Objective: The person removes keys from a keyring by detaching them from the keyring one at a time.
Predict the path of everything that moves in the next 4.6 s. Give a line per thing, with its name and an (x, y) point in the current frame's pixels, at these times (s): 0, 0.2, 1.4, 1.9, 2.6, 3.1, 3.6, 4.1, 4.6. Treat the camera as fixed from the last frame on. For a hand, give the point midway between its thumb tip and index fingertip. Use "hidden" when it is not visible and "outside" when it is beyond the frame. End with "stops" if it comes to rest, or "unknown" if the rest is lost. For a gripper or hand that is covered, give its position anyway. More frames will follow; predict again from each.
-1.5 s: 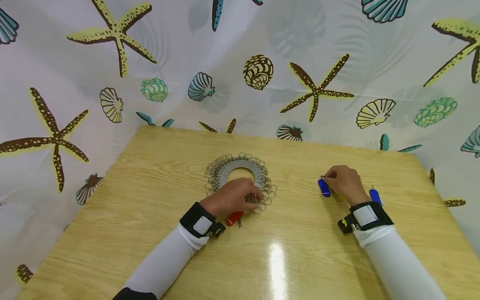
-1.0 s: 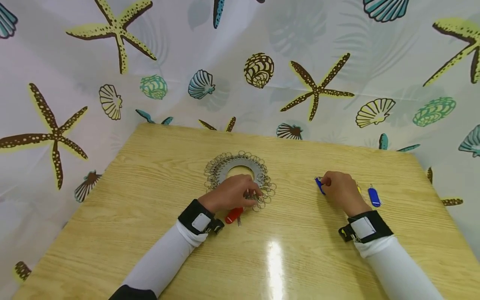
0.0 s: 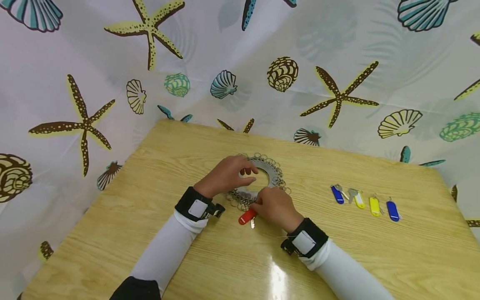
key with red tag: (247, 217) (258, 218) hidden (295, 190) (295, 189) (296, 190) hidden hidden hidden
left hand: (256, 176) (257, 177) (276, 190) (280, 191) stops
right hand: (257, 206) (262, 203) (285, 186) stops

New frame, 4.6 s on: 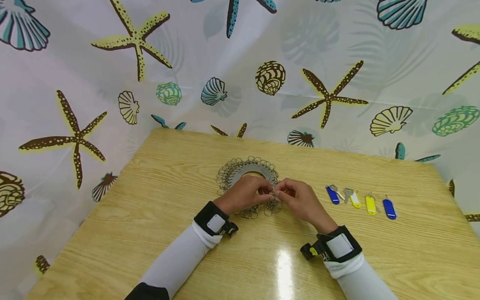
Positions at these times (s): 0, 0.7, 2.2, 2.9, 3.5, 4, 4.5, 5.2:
key with red tag: hidden hidden (287, 195) (287, 194) (285, 201) (283, 206) (278, 205) (278, 205)

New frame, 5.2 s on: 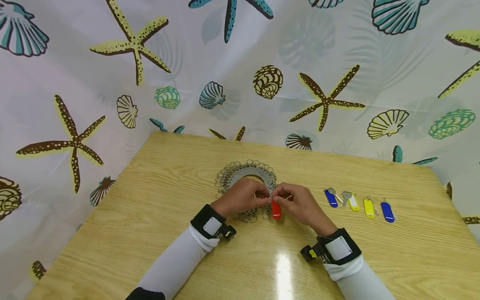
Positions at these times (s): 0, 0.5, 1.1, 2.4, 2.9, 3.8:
metal disc keyring with wire clips: (248, 189) (249, 189) (251, 189) (251, 188) (266, 181) (273, 170)
key with red tag: (276, 208) (288, 202) (320, 197) (316, 201) (316, 201) hidden
left hand: (271, 199) (272, 201) (272, 211) (236, 205) (250, 202) (260, 188)
right hand: (272, 196) (284, 189) (314, 184) (260, 205) (276, 201) (283, 187)

